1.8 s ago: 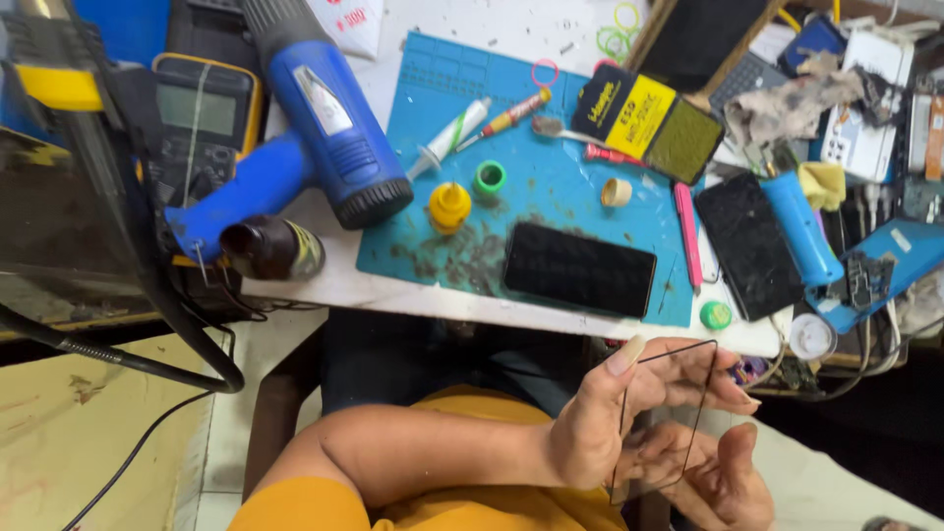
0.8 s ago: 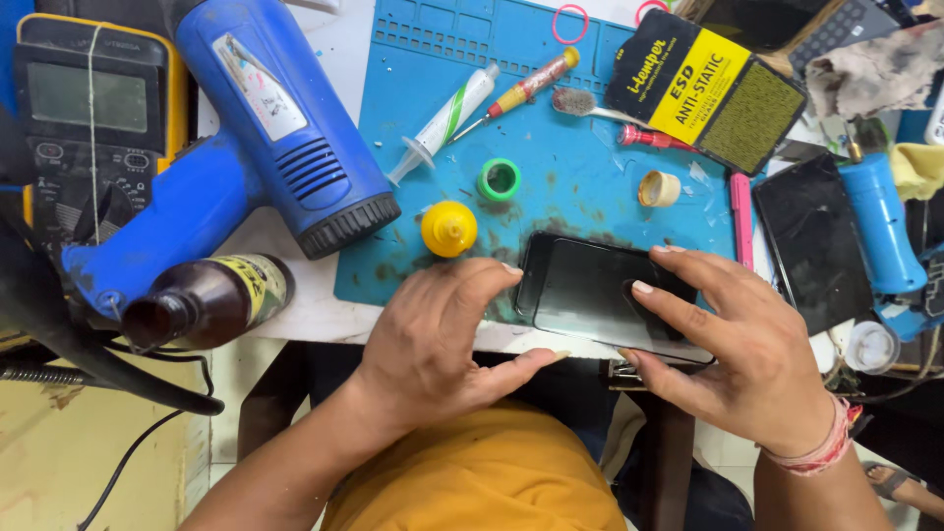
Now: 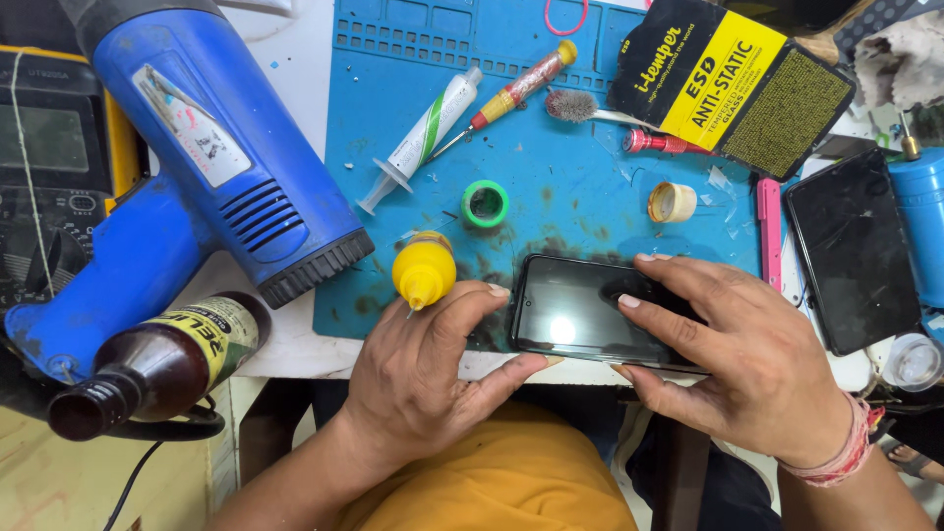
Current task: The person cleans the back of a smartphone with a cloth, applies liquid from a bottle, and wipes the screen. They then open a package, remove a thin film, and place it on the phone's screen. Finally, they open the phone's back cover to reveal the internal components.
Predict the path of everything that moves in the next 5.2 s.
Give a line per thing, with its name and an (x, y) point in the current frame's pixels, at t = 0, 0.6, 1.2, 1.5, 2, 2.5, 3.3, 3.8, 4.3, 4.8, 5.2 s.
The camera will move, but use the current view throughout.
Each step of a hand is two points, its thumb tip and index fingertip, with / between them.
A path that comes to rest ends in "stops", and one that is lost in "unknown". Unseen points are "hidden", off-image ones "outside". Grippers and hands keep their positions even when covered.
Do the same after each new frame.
clear glass screen protector: (609, 311) (608, 311) (595, 316) (589, 320) (586, 319) (584, 318) (585, 314) (591, 315) (583, 307) stops
left hand: (537, 365)/(492, 292) (537, 363)/(494, 292) (538, 370)/(514, 271) (538, 373)/(516, 271) (538, 369)/(517, 268) (536, 366)/(516, 266) (534, 363)/(517, 262) (524, 360)/(518, 254) (506, 359)/(492, 253) stops
right hand: (631, 370)/(628, 299) (628, 371)/(628, 295) (619, 374)/(616, 299) (616, 378)/(612, 302) (610, 375)/(608, 301) (612, 376)/(608, 303) (614, 372)/(610, 301) (623, 375)/(618, 295) (641, 363)/(655, 280) (645, 361)/(660, 282) (687, 340)/(675, 281)

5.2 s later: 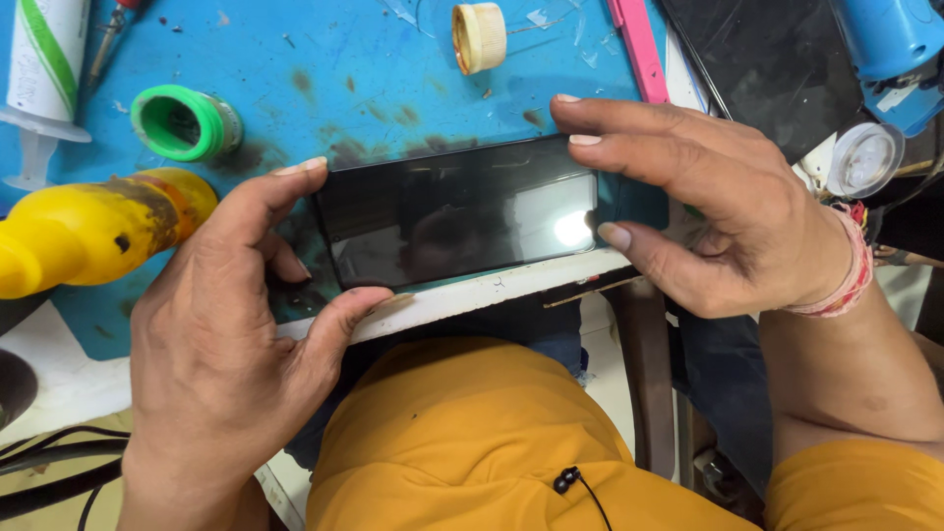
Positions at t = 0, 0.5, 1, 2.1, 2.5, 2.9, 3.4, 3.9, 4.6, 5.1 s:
clear glass screen protector: (459, 214) (464, 209) (467, 210) (473, 240) (451, 270) (440, 286) hidden hidden hidden hidden
black smartphone with exposed battery: (459, 214) (459, 214) (459, 214) (459, 214) (459, 214) (464, 264) (541, 252) (865, 233) (761, 335) (572, 367)
left hand: (388, 298)/(299, 171) (389, 295)/(293, 172) (395, 292)/(298, 175) (396, 319)/(312, 181) (396, 342)/(295, 208) (395, 346)/(280, 224) outside/(228, 491) outside/(464, 375) unknown
right hand: (621, 230)/(583, 150) (611, 217)/(583, 147) (610, 218)/(583, 147) (561, 290)/(555, 195) (451, 338)/(378, 248) (447, 348)/(368, 239) (531, 424)/(524, 211) outside outside outside

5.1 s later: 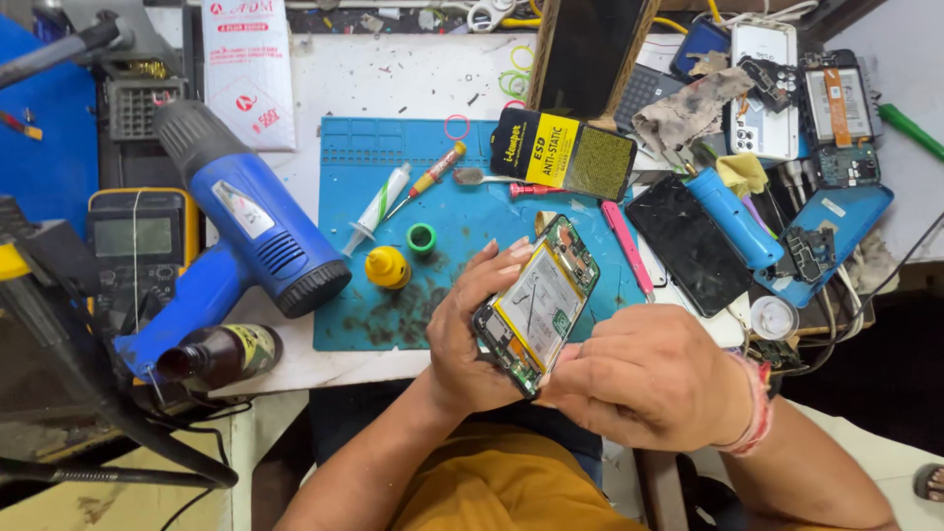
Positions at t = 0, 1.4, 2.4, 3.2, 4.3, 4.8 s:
black smartphone with exposed battery: (538, 304) (540, 306) (560, 293) (528, 309) (543, 309) (545, 309)
left hand: (573, 349)/(511, 273) (568, 356)/(508, 259) (550, 348)/(561, 243) (552, 379)/(573, 292) (553, 377)/(563, 302) (554, 378)/(563, 302)
right hand: (558, 401)/(556, 380) (557, 415)/(564, 343) (587, 348)/(597, 244) (656, 316)/(671, 288) (652, 316)/(667, 294) (653, 319)/(670, 299)

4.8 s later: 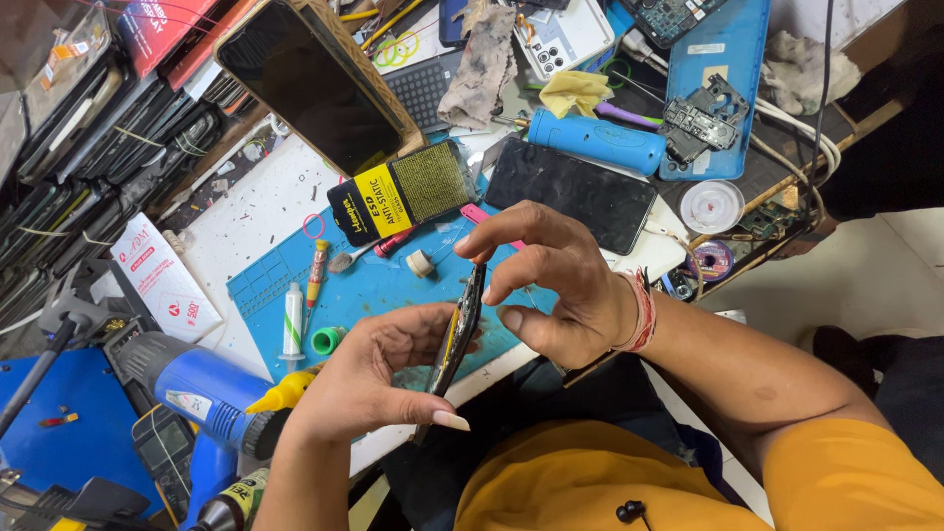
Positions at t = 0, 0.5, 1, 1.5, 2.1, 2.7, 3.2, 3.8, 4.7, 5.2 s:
black smartphone with exposed battery: (456, 336) (458, 335) (449, 323) (436, 332) (431, 335) (427, 332) (426, 330) (423, 336) (412, 358) (438, 338)
left hand: (446, 422)/(473, 317) (446, 412)/(472, 312) (462, 389)/(456, 293) (443, 397)/(447, 303) (441, 400)/(438, 306) (442, 398)/(430, 305) (444, 396)/(426, 303) (432, 377)/(402, 294) (436, 428)/(344, 353) (421, 418)/(321, 349)
right hand: (508, 312)/(497, 293) (501, 336)/(496, 272) (470, 331)/(466, 231) (461, 334)/(463, 236) (461, 334)/(469, 237) (458, 341)/(468, 250) (456, 346)/(466, 250) (464, 369)/(405, 276) (469, 369)/(414, 305) (484, 370)/(437, 294)

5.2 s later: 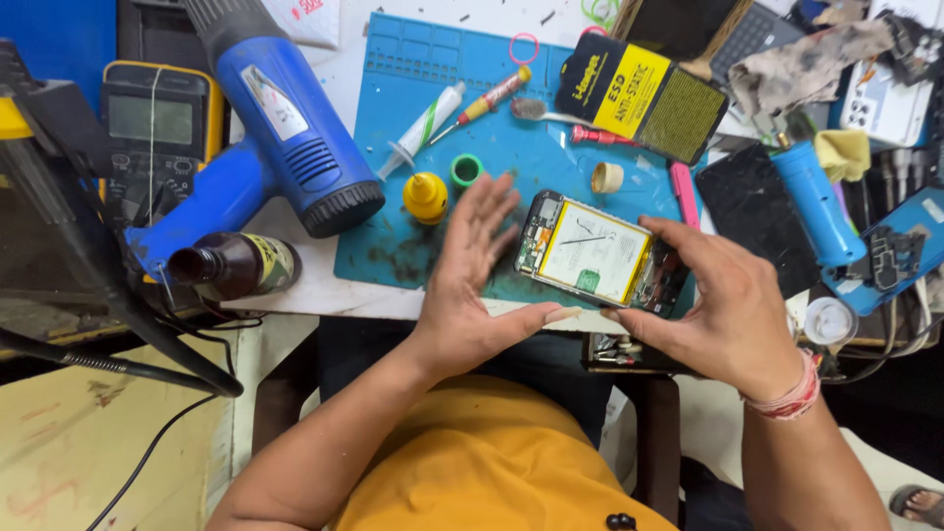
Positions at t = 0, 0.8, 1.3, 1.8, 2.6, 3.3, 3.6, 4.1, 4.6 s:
black smartphone with exposed battery: (597, 257) (614, 255) (633, 286) (641, 302) (586, 297) (573, 282) (545, 374) (545, 421) (546, 429)
left hand: (552, 314)/(483, 175) (605, 310)/(598, 175) (630, 345)/(644, 210) (631, 339)/(653, 222) (599, 360)/(602, 226) (552, 330)/(563, 207) (490, 379)/(575, 305) (484, 415)/(577, 372) (497, 428)/(587, 373)
right hand: (618, 313)/(646, 221) (624, 335)/(636, 237) (616, 329)/(640, 220) (605, 330)/(623, 219) (576, 365)/(609, 237) (587, 368)/(625, 239) (624, 317)/(639, 274) (565, 338)/(561, 311) (535, 346)/(530, 327)

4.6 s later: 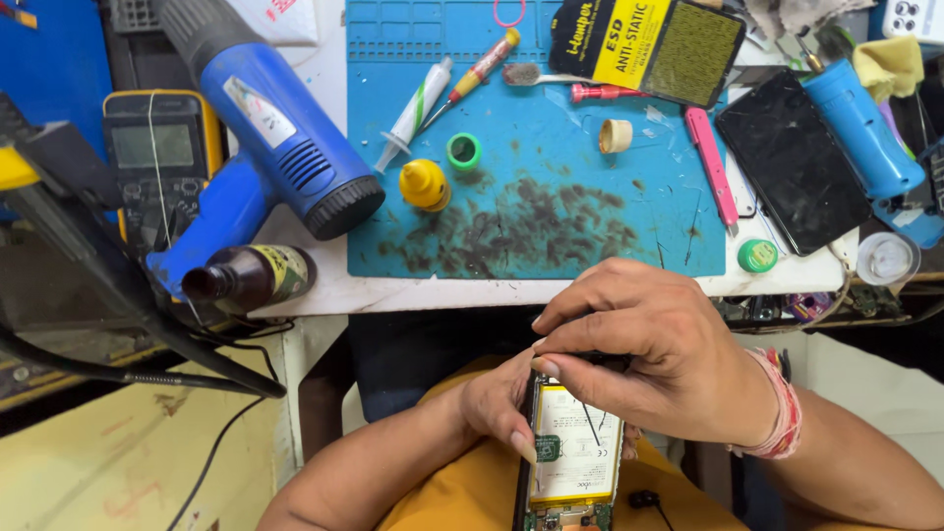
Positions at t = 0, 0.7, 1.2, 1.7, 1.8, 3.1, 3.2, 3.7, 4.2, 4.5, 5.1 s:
black smartphone with exposed battery: (574, 447) (578, 449) (589, 453) (593, 456) (592, 459) (593, 457) (595, 456) (595, 462) (594, 455) (587, 454) (591, 462)
left hand: (521, 450)/(618, 382) (523, 451)/(618, 414) (545, 456)/(603, 413) (545, 462)/(616, 414) (544, 467)/(616, 418) (539, 473)/(619, 423) (544, 477)/(620, 426) (545, 479)/(618, 430) (540, 466)/(632, 422) (533, 467)/(615, 424) (537, 473)/(620, 424)
right hand: (556, 370)/(549, 351) (602, 370)/(595, 348) (594, 423)/(581, 401) (606, 440)/(599, 416) (601, 432)/(592, 395) (636, 436)/(618, 403) (637, 436)/(617, 404) (630, 442)/(596, 409) (658, 423)/(656, 398) (637, 433)/(635, 399) (630, 439)/(624, 411)

